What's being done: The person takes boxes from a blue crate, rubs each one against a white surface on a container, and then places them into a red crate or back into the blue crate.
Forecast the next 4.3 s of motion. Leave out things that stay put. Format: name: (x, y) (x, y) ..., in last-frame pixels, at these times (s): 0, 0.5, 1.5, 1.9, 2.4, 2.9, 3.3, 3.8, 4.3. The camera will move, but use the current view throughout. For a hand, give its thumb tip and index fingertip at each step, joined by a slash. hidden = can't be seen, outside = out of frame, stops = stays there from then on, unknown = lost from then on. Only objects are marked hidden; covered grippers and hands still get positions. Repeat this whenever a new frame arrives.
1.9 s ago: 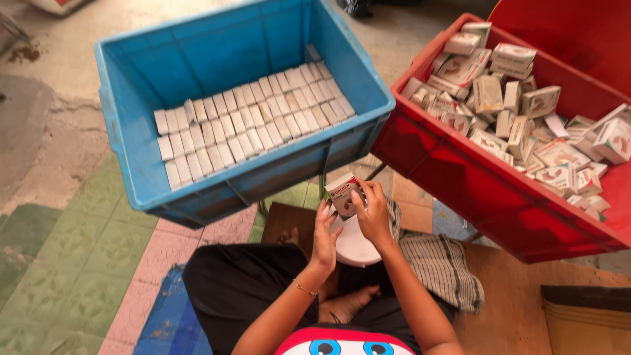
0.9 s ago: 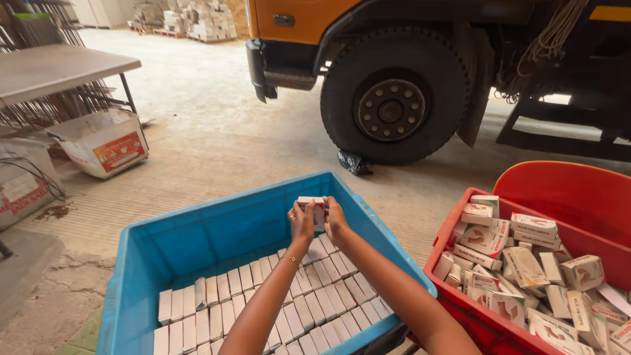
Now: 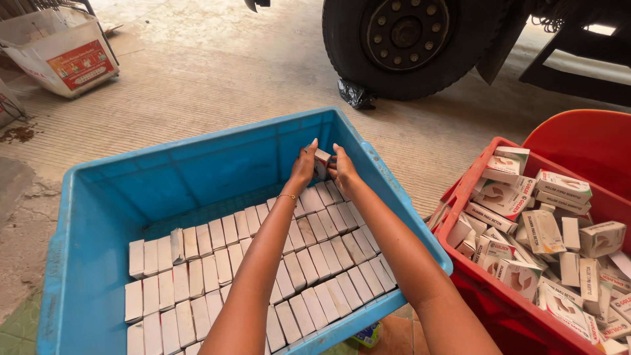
left hand: (318, 137)/(305, 146) (320, 147)/(310, 156) (318, 151)/(304, 161) (324, 152)/(306, 161) (323, 178)/(310, 153) (327, 171)/(309, 160) (320, 175)/(307, 156) (314, 192)/(300, 172) (393, 212)/(378, 186)
right hand: (333, 141)/(330, 155) (321, 153)/(329, 171) (330, 162)/(338, 130) (326, 158)/(338, 125) (323, 156)/(335, 125) (321, 156)/(335, 127) (323, 154)/(337, 125) (326, 147)/(338, 118) (373, 207)/(373, 184)

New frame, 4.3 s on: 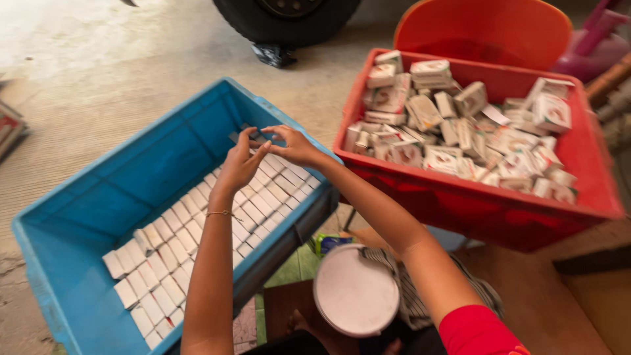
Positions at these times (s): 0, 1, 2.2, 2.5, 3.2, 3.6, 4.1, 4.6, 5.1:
small white printed carton: hidden (543, 147) (549, 127) (559, 112) (388, 228) (358, 283) (347, 280) (351, 288) (350, 289)
checkered cloth: (424, 291) (424, 291) (424, 291) (424, 291) (424, 291) (424, 291) (424, 291) (452, 283) (455, 295)
left hand: (270, 144)/(257, 130) (504, 120)/(483, 130) (585, 105)/(534, 122) (549, 117)/(533, 109) (394, 279)/(367, 235) (357, 314)/(342, 287) (339, 311)/(329, 275) (347, 309)/(327, 274) (360, 320)/(336, 267)
right hand: (264, 147)/(261, 130) (532, 155)/(538, 149) (547, 141)/(549, 127) (563, 129)/(571, 115) (423, 257)/(403, 211) (365, 302)/(370, 270) (365, 291)/(343, 262) (401, 262)/(404, 251) (382, 279)/(381, 280)

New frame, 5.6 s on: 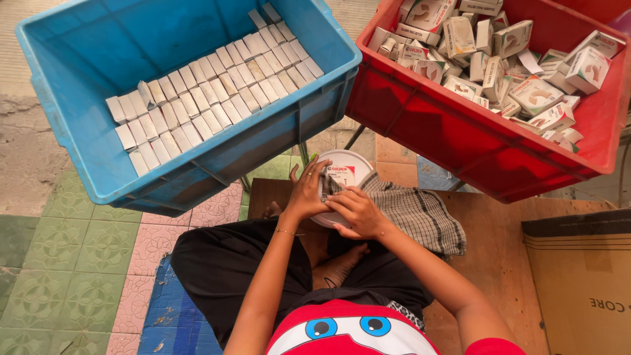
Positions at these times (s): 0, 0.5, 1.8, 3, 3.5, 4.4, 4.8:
right hand: (332, 227)/(327, 203) (338, 201)/(333, 181) (332, 208)/(326, 191) (329, 225)/(327, 200) (348, 196)/(343, 183) (337, 185)/(340, 165) (326, 190)/(326, 173)

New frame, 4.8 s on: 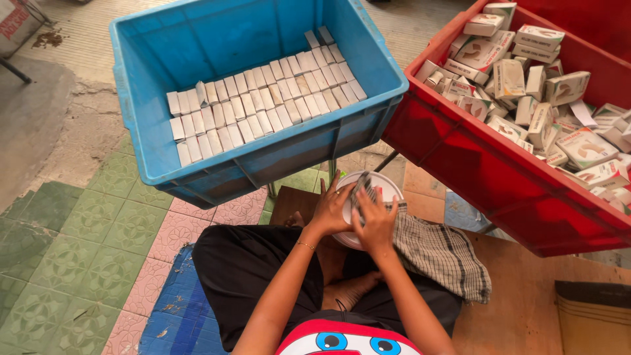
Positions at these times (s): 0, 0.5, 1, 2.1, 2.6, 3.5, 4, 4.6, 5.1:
right hand: (353, 211)/(355, 193) (353, 228)/(347, 215) (359, 227)/(355, 214) (354, 220)/(355, 198) (359, 225)/(355, 209) (360, 215)/(358, 203) (354, 220)/(353, 212) (362, 210)/(359, 194) (348, 225)/(346, 210)

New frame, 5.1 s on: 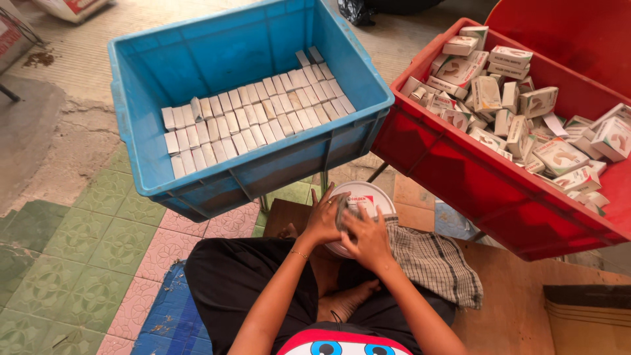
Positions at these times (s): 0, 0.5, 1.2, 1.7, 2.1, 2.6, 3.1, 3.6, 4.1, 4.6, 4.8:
right hand: (341, 233)/(339, 219) (352, 228)/(348, 212) (357, 228)/(351, 214) (352, 246)/(349, 231) (348, 239)/(346, 223) (357, 221)/(359, 204) (350, 243)/(346, 227) (360, 216)/(363, 200) (362, 229)/(375, 215) (349, 223)/(361, 200) (337, 229)/(347, 203)

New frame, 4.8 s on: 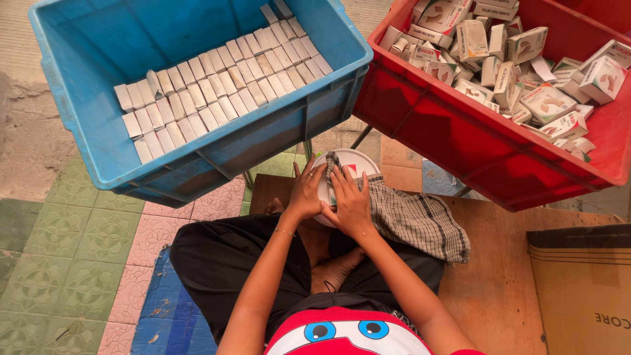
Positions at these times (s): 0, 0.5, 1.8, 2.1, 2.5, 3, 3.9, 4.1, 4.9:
small white printed carton: (339, 183) (340, 186) (341, 185) (342, 184) (338, 184) (336, 187) (352, 187) (350, 186) (334, 193)
checkered cloth: (416, 219) (420, 221) (420, 223) (416, 223) (417, 221) (418, 222) (433, 231) (432, 231) (414, 229)
left hand: (327, 204)/(327, 165) (335, 212)/(332, 165) (334, 208)/(330, 166) (333, 211)/(330, 166) (332, 207)/(329, 167) (334, 211)/(330, 166) (354, 211)/(351, 163) (356, 212)/(353, 160) (347, 218)/(337, 170)
right hand: (322, 201)/(330, 174) (331, 172)/(340, 163) (332, 200)/(340, 178) (324, 217)/(330, 191) (327, 192)/(335, 171) (336, 191)/(338, 174) (373, 194)/(371, 189) (375, 194)/(373, 188) (352, 211)/(336, 203)

